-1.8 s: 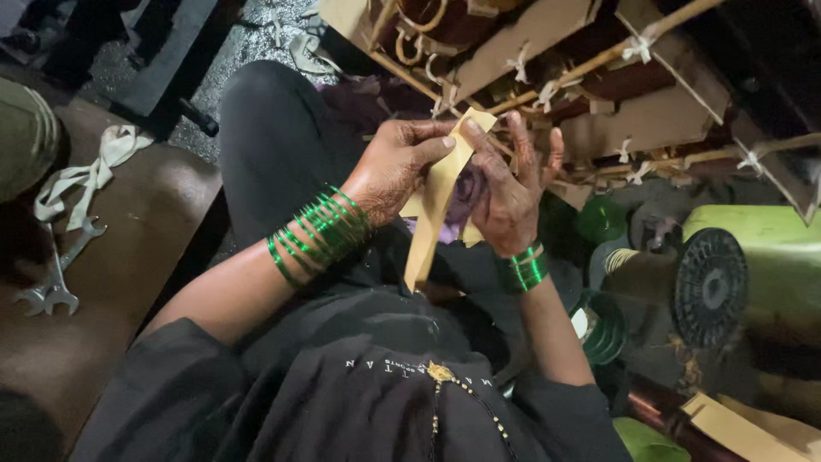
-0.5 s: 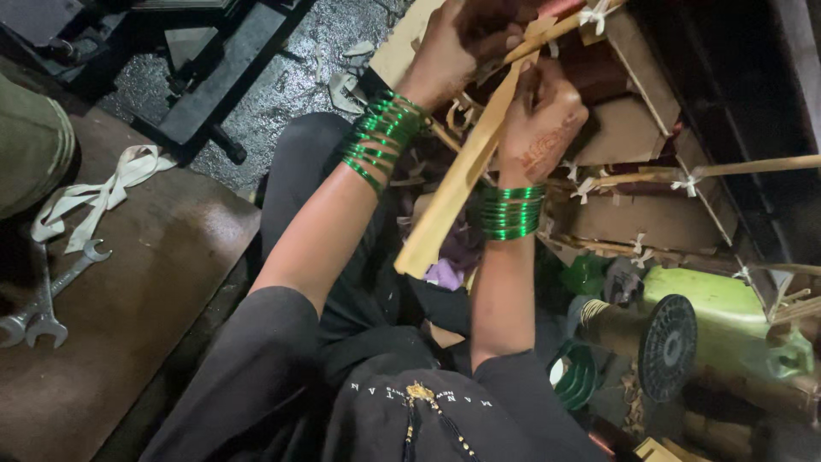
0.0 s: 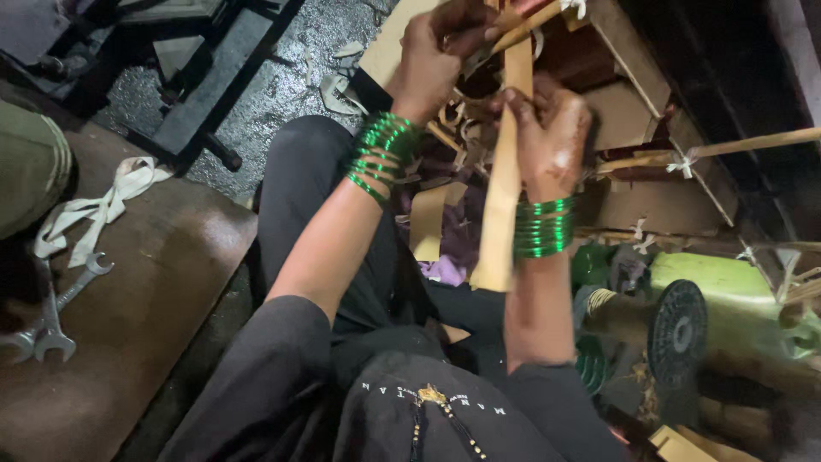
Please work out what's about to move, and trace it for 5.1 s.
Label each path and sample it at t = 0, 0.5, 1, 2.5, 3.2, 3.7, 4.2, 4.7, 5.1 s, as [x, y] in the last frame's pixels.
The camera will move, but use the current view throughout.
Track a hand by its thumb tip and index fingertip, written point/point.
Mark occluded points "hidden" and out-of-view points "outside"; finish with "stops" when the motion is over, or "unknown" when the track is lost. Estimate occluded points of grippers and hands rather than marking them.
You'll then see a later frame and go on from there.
tan paper strip: [508, 160] [552, 153] [514, 89] [509, 43] [524, 139] [473, 88] [429, 42] outside [525, 48]
left hand: [491, 36]/[486, 21] [494, 54]/[491, 39] [495, 63]/[480, 33] [508, 59]/[504, 35] [505, 46]/[502, 31] [502, 66]/[494, 44] [485, 40]/[481, 35] [485, 35]/[490, 15] [482, 31]/[464, 20]
right hand: [508, 91]/[506, 92] [540, 103]/[531, 88] [516, 129]/[516, 132] [510, 74]/[539, 27] [516, 177]/[539, 185] [430, 130]/[454, 136] [515, 54]/[548, 30] [510, 31]/[537, 16] [524, 73]/[545, 75]

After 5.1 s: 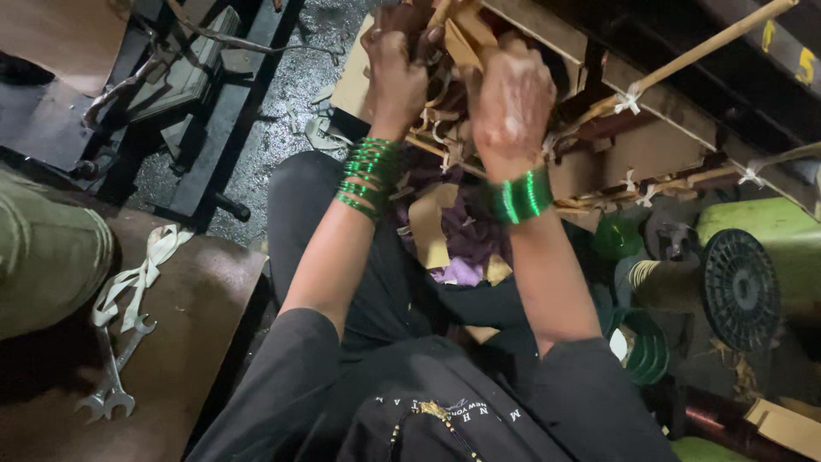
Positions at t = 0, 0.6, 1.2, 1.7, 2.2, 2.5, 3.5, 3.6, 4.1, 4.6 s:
tan paper strip: [464, 41] [424, 55] [404, 4] [438, 20] [454, 53] [436, 22] [431, 18] [439, 16] [440, 14] [457, 28]
left hand: [428, 40]/[409, 35] [404, 54]/[417, 57] [426, 42]/[420, 43] [434, 32]/[434, 26] [436, 27]/[421, 39] [395, 51]/[420, 48] [428, 18]/[422, 14] [427, 19]/[430, 9] [434, 16]/[428, 22] [444, 16]/[440, 18]
right hand: [460, 61]/[482, 58] [388, 81]/[403, 96] [437, 36]/[459, 27] [456, 53]/[466, 31] [463, 87]/[481, 82] [396, 58]/[411, 58] [438, 20]/[449, 19] [444, 33]/[450, 21] [448, 36]/[471, 4] [452, 60]/[478, 20]

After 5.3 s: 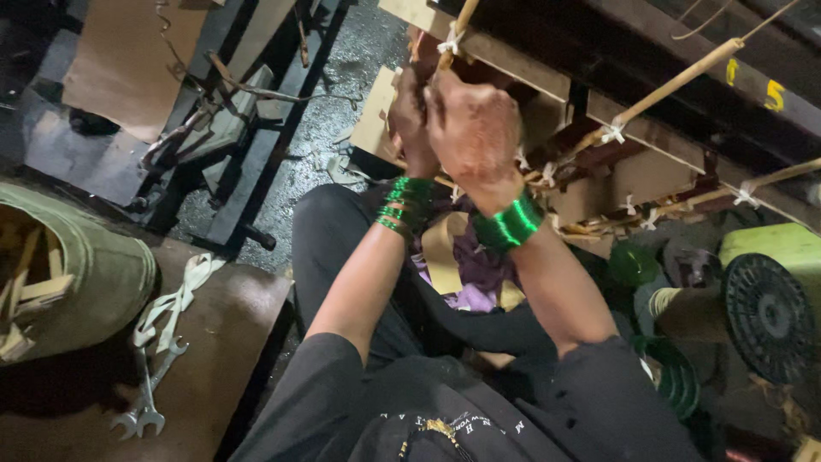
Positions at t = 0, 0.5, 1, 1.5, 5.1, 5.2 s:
tan paper strip: [443, 64] [398, 53] [401, 48] [441, 62] hidden hidden
left hand: [440, 86]/[421, 64] [421, 73]/[424, 64] [408, 60]/[398, 57] [432, 64]/[437, 61] unknown
right hand: [429, 93]/[444, 98] [427, 176]/[435, 159] [418, 85]/[431, 59] [440, 85]/[461, 60] [623, 259]/[634, 265] [648, 265]/[663, 273]

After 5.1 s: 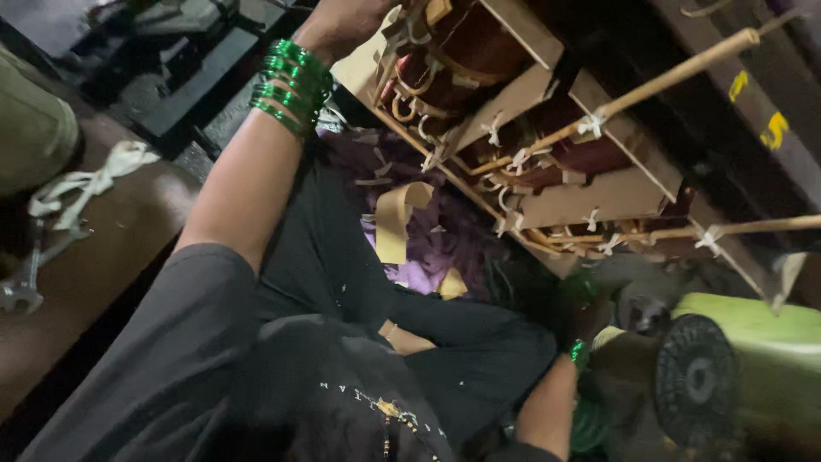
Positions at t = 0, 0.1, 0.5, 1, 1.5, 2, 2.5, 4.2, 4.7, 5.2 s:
tan paper strip: hidden hidden [467, 22] [483, 26] [470, 20] [476, 16] outside hidden hidden hidden
right hand: [583, 285]/[592, 295] [604, 296]/[616, 310] [478, 127]/[477, 127] [477, 84]/[468, 83] [462, 75]/[461, 58] [476, 71]/[467, 66] [451, 27]/[441, 8] [439, 25]/[431, 6] unknown

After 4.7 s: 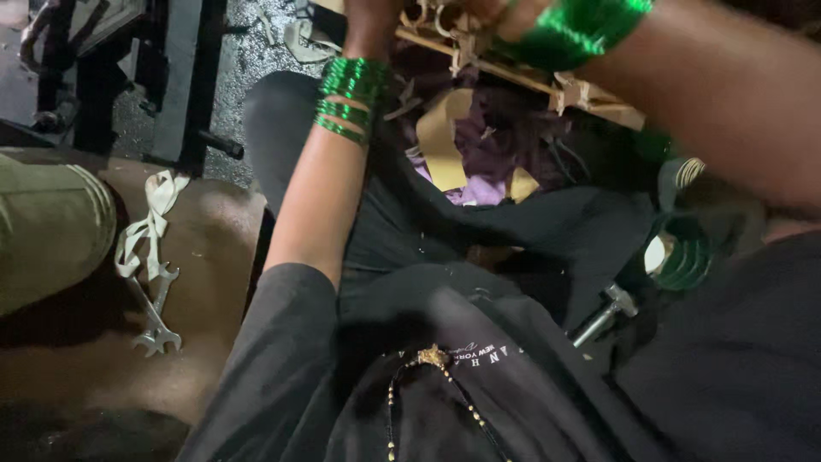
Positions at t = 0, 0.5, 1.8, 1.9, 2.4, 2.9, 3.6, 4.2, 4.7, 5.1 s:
tan paper strip: [439, 139] [437, 133] [573, 251] [572, 253] [577, 262] [501, 168] [505, 171] [457, 184] [438, 199] [421, 154]

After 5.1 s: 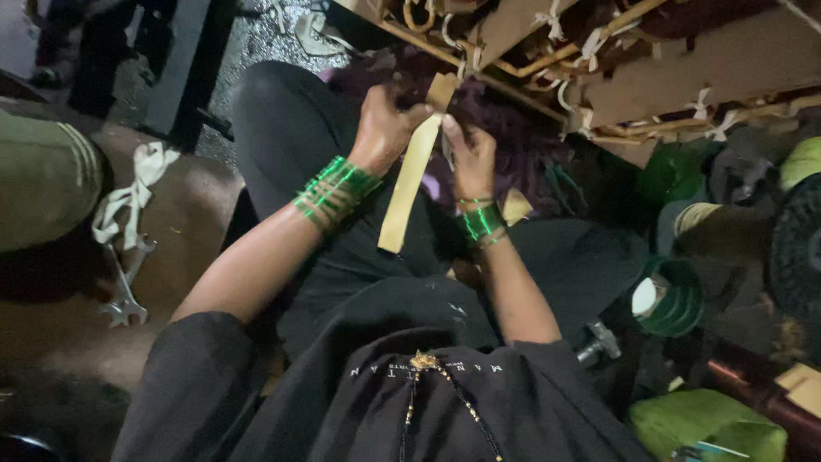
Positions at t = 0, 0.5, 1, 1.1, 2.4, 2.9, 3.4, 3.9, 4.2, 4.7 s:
tan paper strip: [413, 167] [406, 138] [412, 129] [427, 124] [461, 90] [520, 15] [508, 2] [497, 6] [457, 50] [453, 54]
left hand: [428, 111]/[424, 104] [472, 41]/[470, 37] [477, 34]/[477, 30] [466, 39]/[470, 30] [457, 66]/[481, 46] [474, 53]/[479, 19] [450, 38]/[443, 16] [469, 35]/[469, 22] [461, 39]/[450, 38] [447, 15]/[455, 22]
right hand: [451, 119]/[447, 116] [423, 58]/[430, 57] [428, 50]/[436, 61] [432, 60]/[434, 70] [450, 54]/[464, 47] [517, 51]/[501, 25] [466, 55]/[466, 16] [469, 48]/[470, 24] [468, 39]/[454, 3] [470, 30]/[477, 9]

